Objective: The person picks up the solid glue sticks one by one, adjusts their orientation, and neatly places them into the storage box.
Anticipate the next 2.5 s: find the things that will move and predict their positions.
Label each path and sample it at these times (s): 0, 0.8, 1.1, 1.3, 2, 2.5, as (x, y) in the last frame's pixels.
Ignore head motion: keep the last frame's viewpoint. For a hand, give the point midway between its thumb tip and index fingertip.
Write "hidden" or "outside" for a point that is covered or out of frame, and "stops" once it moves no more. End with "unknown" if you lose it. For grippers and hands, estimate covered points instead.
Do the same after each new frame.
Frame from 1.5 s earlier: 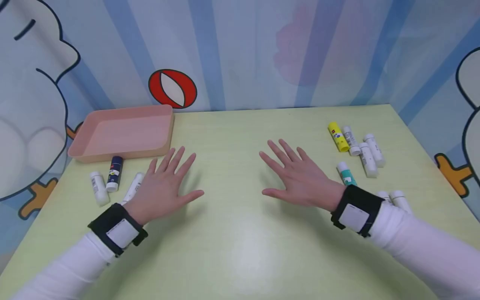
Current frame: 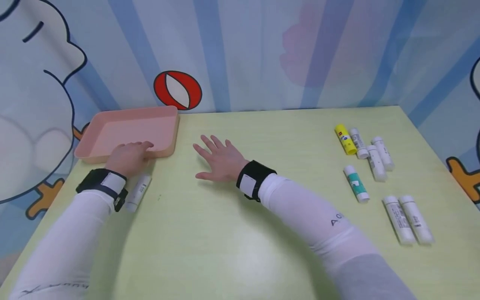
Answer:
pink plastic tray: (129, 133) (147, 132) (160, 132) (167, 132) (180, 133) (201, 137)
left hand: (159, 152) (176, 152) (187, 154) (192, 155) (200, 157) (190, 161)

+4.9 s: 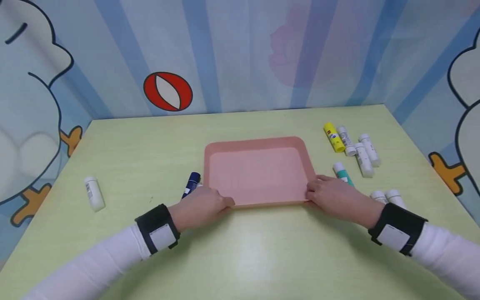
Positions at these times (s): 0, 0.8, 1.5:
left hand: (229, 205) (230, 185) (211, 159)
right hand: (302, 199) (303, 196) (325, 159)

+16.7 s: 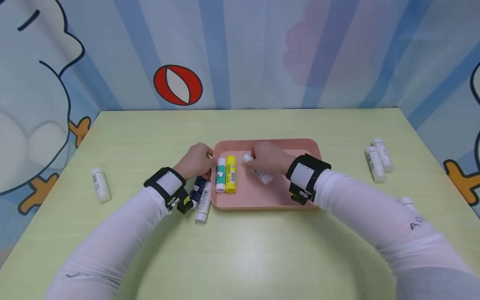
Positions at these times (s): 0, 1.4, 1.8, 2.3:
slim white glue stick: (257, 169) (241, 175) stops
right hand: (249, 163) (239, 164) (252, 153) (289, 138)

